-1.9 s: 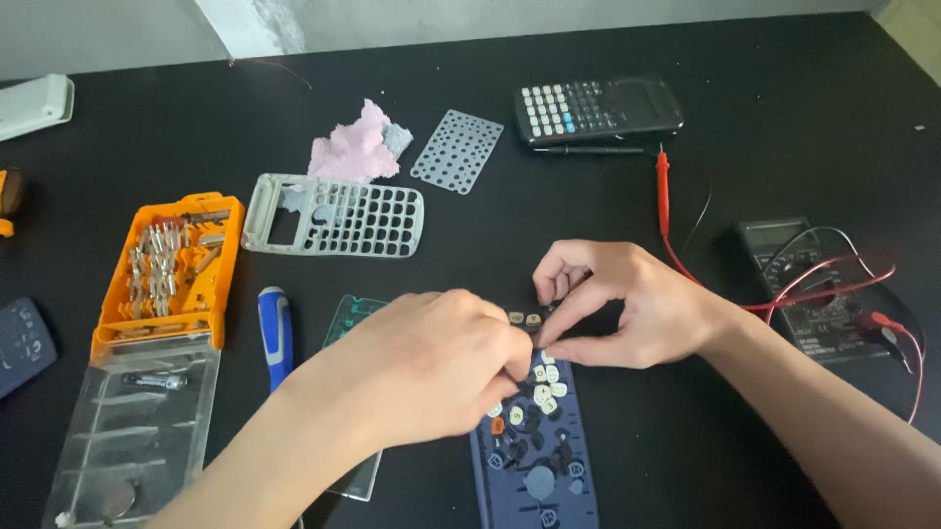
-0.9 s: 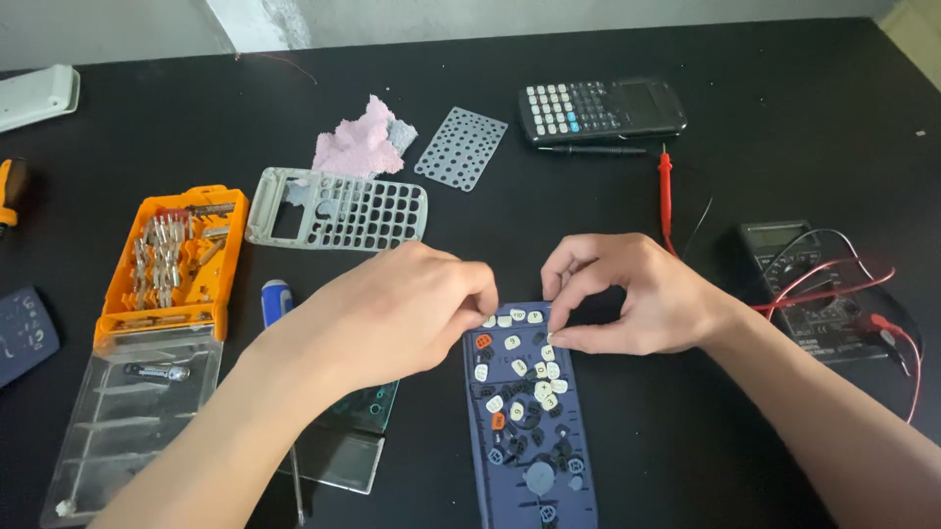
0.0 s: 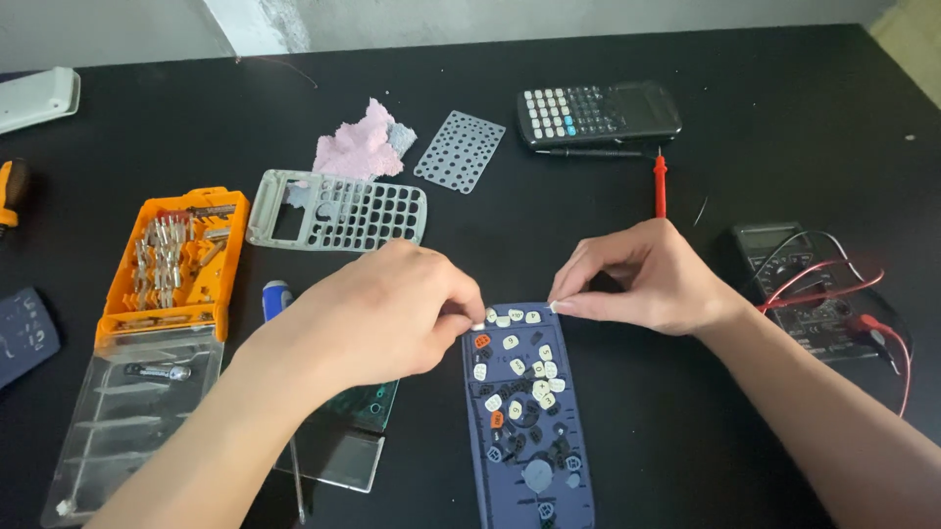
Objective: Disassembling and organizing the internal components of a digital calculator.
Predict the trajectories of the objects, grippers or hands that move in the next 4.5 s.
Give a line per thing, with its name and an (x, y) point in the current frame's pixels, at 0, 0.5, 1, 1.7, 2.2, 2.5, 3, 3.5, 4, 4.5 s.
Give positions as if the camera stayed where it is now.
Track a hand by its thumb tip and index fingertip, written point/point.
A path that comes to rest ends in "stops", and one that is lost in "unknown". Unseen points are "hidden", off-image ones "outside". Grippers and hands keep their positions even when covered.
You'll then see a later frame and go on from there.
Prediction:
white calculator key: (545, 353) (545, 353) (545, 353) (549, 354) (550, 351) (551, 348) (554, 346) (550, 336) (551, 335) (538, 335)
left hand: (446, 318)/(469, 326) (454, 320)/(478, 325) (459, 310)/(475, 319) (471, 376)/(479, 365) (485, 375)/(498, 375) (476, 367)/(476, 372) (489, 350)/(498, 356) (499, 354)/(514, 359) (490, 370)/(503, 357) (446, 372)/(470, 377)
right hand: (568, 310)/(566, 304) (569, 312)/(555, 280) (571, 320)/(555, 299) (567, 358)/(561, 341) (562, 359)/(554, 350) (567, 359)/(557, 347) (574, 351)/(565, 348) (566, 349)/(555, 340) (573, 354)/(559, 344) (571, 368)/(546, 340)

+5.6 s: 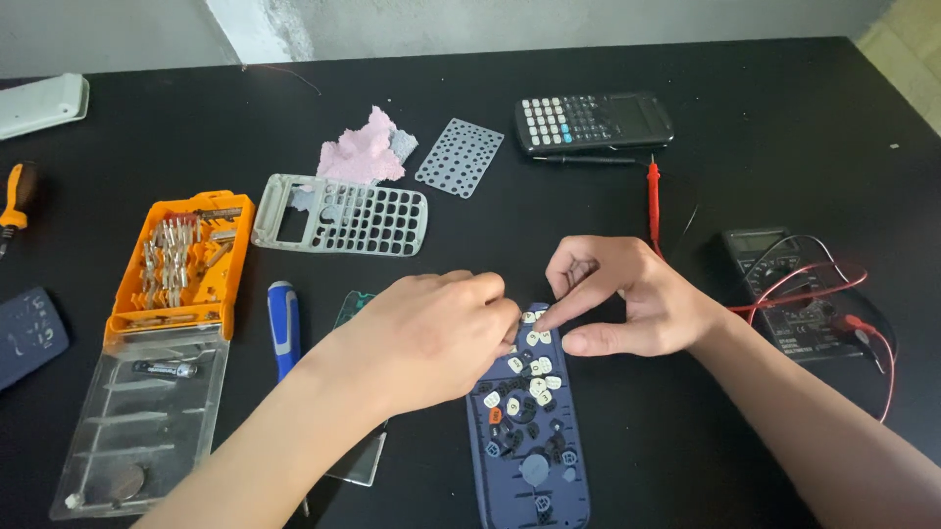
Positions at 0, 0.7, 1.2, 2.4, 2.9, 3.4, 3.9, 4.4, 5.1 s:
left hand: (500, 337)/(485, 335) (479, 343)/(490, 339) (486, 339)/(502, 337) (475, 352)/(495, 356) (441, 341)/(465, 354) (501, 372)/(508, 372) (501, 346)/(490, 353) (495, 326)/(482, 320) (470, 362)/(473, 364)
right hand: (568, 350)/(547, 333) (564, 388)/(534, 352) (567, 383)/(534, 348) (578, 363)/(545, 334) (566, 388)/(529, 344) (580, 353)/(543, 323) (577, 353)/(543, 325) (567, 383)/(532, 341) (565, 385)/(533, 343)

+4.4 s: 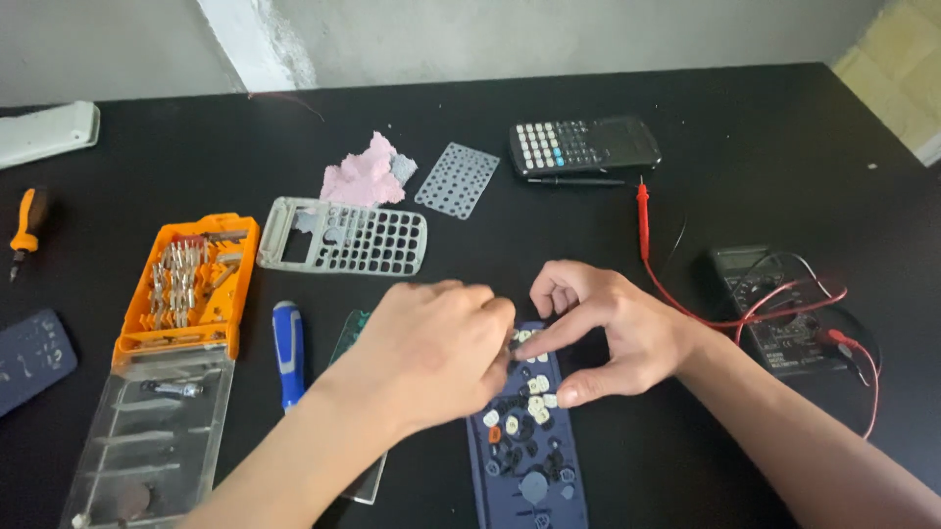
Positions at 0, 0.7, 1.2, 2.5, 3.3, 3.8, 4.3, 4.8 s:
left hand: (492, 347)/(479, 341) (469, 382)/(471, 385) (507, 387)/(511, 396) (456, 359)/(469, 373) (459, 385)/(475, 396) (464, 374)/(458, 385) (446, 377)/(457, 390) (490, 406)/(500, 404)
right hand: (562, 403)/(528, 361) (561, 405)/(530, 364) (577, 371)/(541, 341) (556, 435)/(511, 373) (554, 410)/(522, 366) (558, 391)/(531, 358) (558, 387)/(537, 361) (566, 369)/(554, 357)

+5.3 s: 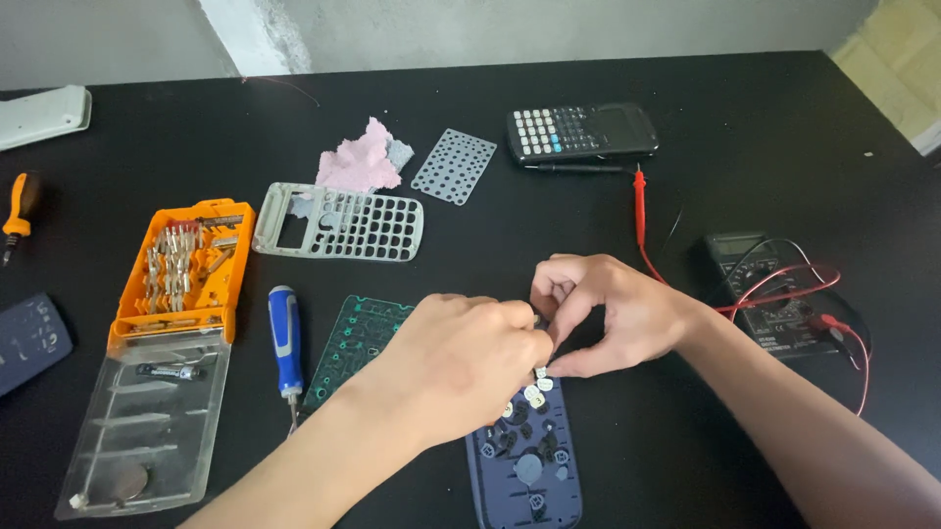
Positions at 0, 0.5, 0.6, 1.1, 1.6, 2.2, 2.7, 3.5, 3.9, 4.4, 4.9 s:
white calculator key: (541, 372) (541, 368) (545, 368) (568, 313) (556, 282) (550, 280) (540, 267) hidden hidden hidden hidden
left hand: (521, 369)/(517, 367) (506, 379)/(521, 357) (512, 371)/(514, 363) (512, 374)/(496, 378) (441, 325)/(447, 328) (468, 341)/(486, 334) (477, 293)/(487, 299) (444, 359)/(474, 357) (451, 350)/(466, 353) (425, 327)/(434, 327) (388, 322)/(387, 325)
right hand: (558, 373)/(545, 355) (552, 375)/(555, 358) (556, 374)/(554, 358) (575, 324)/(578, 310) (566, 290)/(554, 276) (560, 285)/(548, 269) (550, 277)/(547, 270) (530, 303)/(527, 275) (534, 291)/(520, 263) (575, 398)/(499, 297) (531, 371)/(476, 301)

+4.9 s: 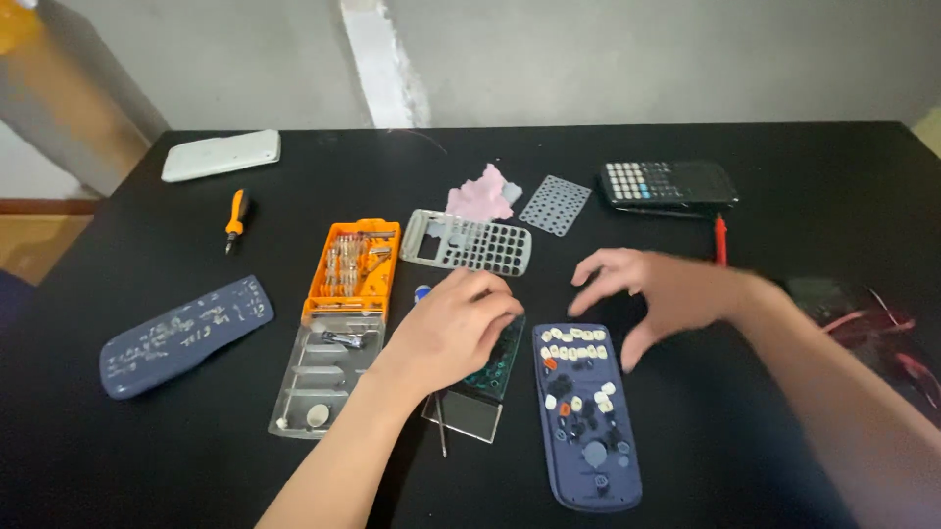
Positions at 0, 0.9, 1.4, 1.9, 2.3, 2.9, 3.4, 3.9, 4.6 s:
white calculator key: (609, 388) (609, 388) (609, 388) (609, 388) (599, 365) (589, 348) (593, 344) (590, 347) (590, 355)
left hand: (510, 313)/(508, 316) (583, 342)/(595, 333) (607, 395)/(602, 385) (566, 354)/(592, 339) (550, 346)/(553, 333) (528, 346)/(564, 339) (517, 353)/(554, 349) (523, 350)/(555, 346) (535, 358)/(559, 349)
right hand: (625, 373)/(573, 310) (534, 172)/(527, 166) (565, 203)/(558, 197) (640, 358)/(604, 332) (611, 380)/(591, 375) (607, 361)/(597, 359) (619, 354)/(609, 357) (620, 355)/(616, 361) (608, 349)/(610, 359)

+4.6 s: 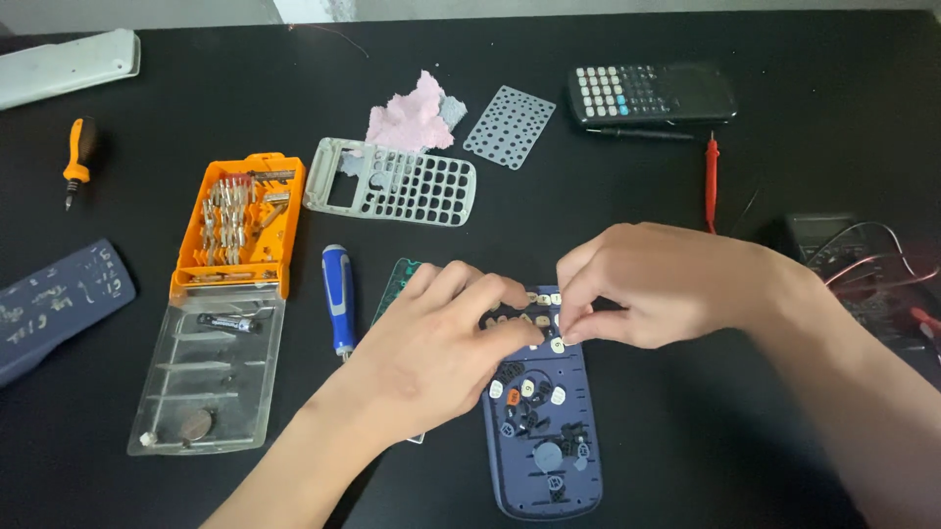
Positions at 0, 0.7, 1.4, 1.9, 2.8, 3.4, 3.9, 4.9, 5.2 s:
white calculator key: (557, 395) (557, 395) (557, 403) (550, 369) (534, 342) (530, 345) (523, 334) stops
orange calculator key: (513, 397) (513, 397) (513, 397) (513, 397) (513, 397) (513, 397) (510, 403) (514, 416) (510, 414)
left hand: (493, 355)/(521, 344) (522, 347)/(514, 335) (510, 368)/(512, 369) (525, 410)/(522, 404) (507, 340)/(507, 335) (492, 401)/(499, 387) (483, 413)/(489, 410) (487, 423)/(493, 423) (488, 368)/(489, 348)
right hand: (581, 337)/(584, 346) (589, 376)/(576, 371) (580, 414)/(567, 396) (579, 373)/(591, 373) (557, 334)/(571, 345) (557, 344)/(559, 350) (550, 340)/(548, 331) (553, 341)/(531, 336) (550, 338)/(540, 335)

